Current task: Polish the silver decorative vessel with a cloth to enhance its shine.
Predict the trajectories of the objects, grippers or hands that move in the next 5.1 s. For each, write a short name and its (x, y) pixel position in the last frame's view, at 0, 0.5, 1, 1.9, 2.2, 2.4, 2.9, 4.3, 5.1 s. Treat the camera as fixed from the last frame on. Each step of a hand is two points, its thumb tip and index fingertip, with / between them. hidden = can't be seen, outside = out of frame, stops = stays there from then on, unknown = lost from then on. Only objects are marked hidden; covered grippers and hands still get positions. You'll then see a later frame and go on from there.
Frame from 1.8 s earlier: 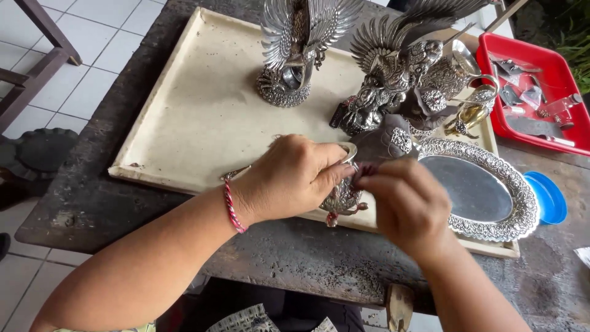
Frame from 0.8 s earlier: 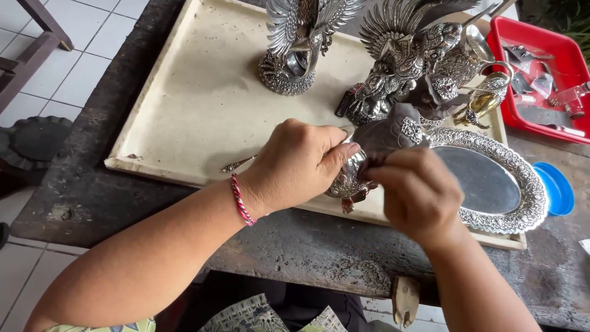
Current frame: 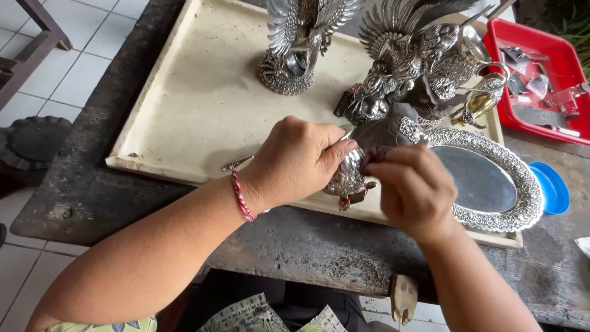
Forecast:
small dark maroon polishing cloth: (370, 161) (340, 189) (371, 154) (333, 197) (343, 193) (372, 165) (344, 189) (348, 182) (335, 187)
left hand: (346, 139)/(330, 158) (358, 147)/(336, 164) (356, 149)/(335, 165) (358, 148)/(335, 166) (351, 147)/(332, 165) stops
right hand: (383, 163)/(367, 169) (346, 193)/(336, 200) (377, 157)/(373, 163) (334, 201)/(329, 209) (348, 198)/(340, 206) (379, 165)/(371, 173) (353, 192)/(340, 198) (359, 190)/(346, 194) (342, 192)/(338, 201)

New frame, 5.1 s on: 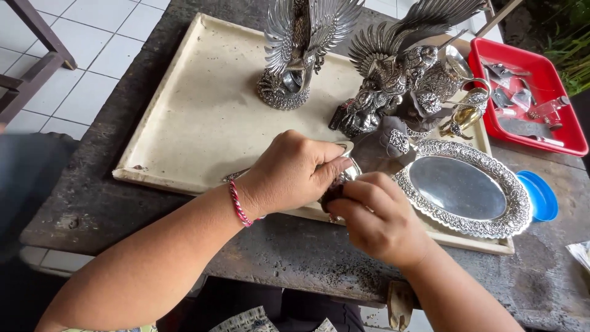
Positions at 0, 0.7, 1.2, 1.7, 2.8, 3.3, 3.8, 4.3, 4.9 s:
small ornate silver vessel: (345, 176) (342, 176) (336, 186) (343, 178) (345, 177) (342, 182) (346, 175) stops
small dark maroon polishing cloth: (332, 195) (329, 198) (358, 177) (335, 192) (329, 199) (354, 181) (339, 192) (341, 193) (332, 202)
right hand: (339, 199)/(335, 208) (336, 206)/(331, 208) (368, 178)/(360, 181) (344, 203)/(335, 203) (335, 211)/(332, 214) (364, 178)/(356, 182) (351, 210)/(337, 205) (345, 205)/(342, 203) (334, 206)/(330, 210)

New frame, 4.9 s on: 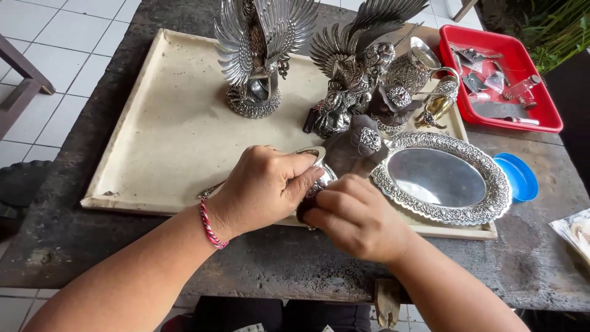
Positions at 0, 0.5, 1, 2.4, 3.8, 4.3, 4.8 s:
small dark maroon polishing cloth: (306, 208) (329, 190) (311, 199) (338, 178) (332, 178) (322, 191) (322, 192)
left hand: (321, 163)/(294, 187) (320, 159)/(293, 184) (320, 158)/(293, 183) (317, 152)/(295, 178) (321, 153)/(299, 181) (326, 157)/(298, 181) (315, 146)/(296, 177)
right hand: (307, 212)/(306, 216) (338, 184)/(332, 189) (323, 212)/(314, 207) (346, 176)/(342, 180) (342, 174)/(336, 181) (330, 197)/(321, 200) (333, 198)/(326, 199)

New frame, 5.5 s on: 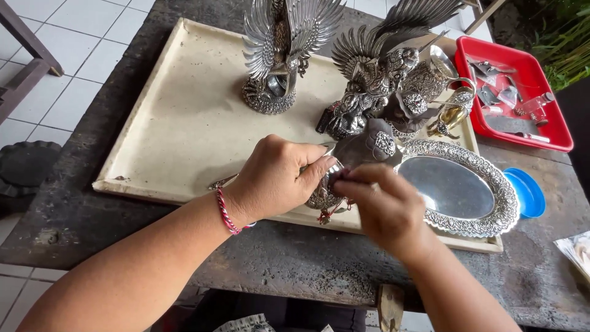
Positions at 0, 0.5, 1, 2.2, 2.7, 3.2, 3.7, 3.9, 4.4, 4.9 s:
small ornate silver vessel: (325, 187) (333, 178) (331, 188) (335, 180) (327, 182) (335, 182) (328, 187) (331, 182) (329, 189) (334, 180)
small dark maroon polishing cloth: (339, 180) (324, 198) (348, 175) (328, 200) (344, 185) (323, 202) (350, 179) (314, 205) (352, 174) (317, 205)
left hand: (328, 151)/(306, 177) (332, 153)/(303, 177) (335, 154)/(305, 179) (333, 152)/(304, 176) (328, 148)/(314, 171) (340, 159)/(322, 180) (330, 155)/(331, 165) (332, 157)/(332, 167) (335, 159)/(334, 171) (341, 168)/(338, 174)
right hand: (349, 183)/(336, 186) (329, 203)/(321, 208) (360, 177)/(343, 179) (330, 204)/(329, 207) (351, 184)/(345, 191) (329, 201)/(320, 209) (354, 177)/(351, 182) (316, 212)/(317, 217) (358, 177)/(352, 180) (320, 209)/(315, 214)

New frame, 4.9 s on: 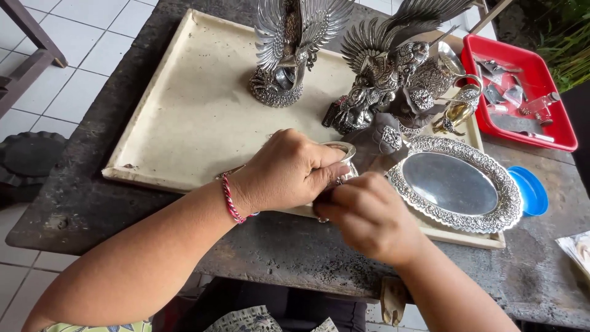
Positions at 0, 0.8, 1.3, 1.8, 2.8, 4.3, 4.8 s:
small ornate silver vessel: (341, 175) (339, 173) (330, 177) (333, 171) (331, 171) (333, 171) (330, 182)
small dark maroon polishing cloth: (324, 199) (327, 194) (356, 171) (323, 196) (315, 196) (312, 201) (357, 171)
left hand: (348, 163)/(345, 169) (342, 153)/(334, 168) (313, 172)/(342, 153) (331, 166)/(300, 173) (329, 154)/(308, 166) (334, 157)/(313, 175) (334, 161)/(315, 175)
right hand: (327, 203)/(320, 208) (331, 203)/(329, 205) (367, 177)/(359, 175) (329, 207)/(323, 200) (318, 204)/(318, 209) (317, 208)/(311, 208) (362, 170)/(356, 175)

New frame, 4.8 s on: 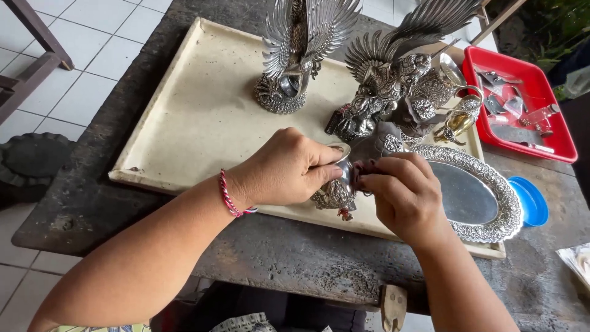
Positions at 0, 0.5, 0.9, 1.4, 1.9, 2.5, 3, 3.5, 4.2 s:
small ornate silver vessel: (336, 184) (337, 176) (336, 178) (333, 184) (334, 177) (340, 181) (342, 175) (340, 173) (344, 176)
small dark maroon polishing cloth: (361, 174) (334, 188) (334, 189) (356, 176) (329, 200) (346, 188) (326, 202) stops
left hand: (339, 165)/(321, 177) (343, 168)/(328, 181) (340, 167)/(337, 175) (336, 164)/(331, 175) (333, 155)/(325, 172) (345, 165)/(321, 184) (343, 163)/(318, 179) (334, 157)/(315, 173) (341, 161)/(321, 178)
right hand: (367, 173)/(361, 178) (342, 200)/(333, 202) (347, 194)/(334, 200) (365, 179)/(354, 184) (332, 201)/(330, 213) (356, 184)/(346, 195) (333, 207)/(327, 213) (340, 203)/(335, 209) (338, 205)/(328, 212)

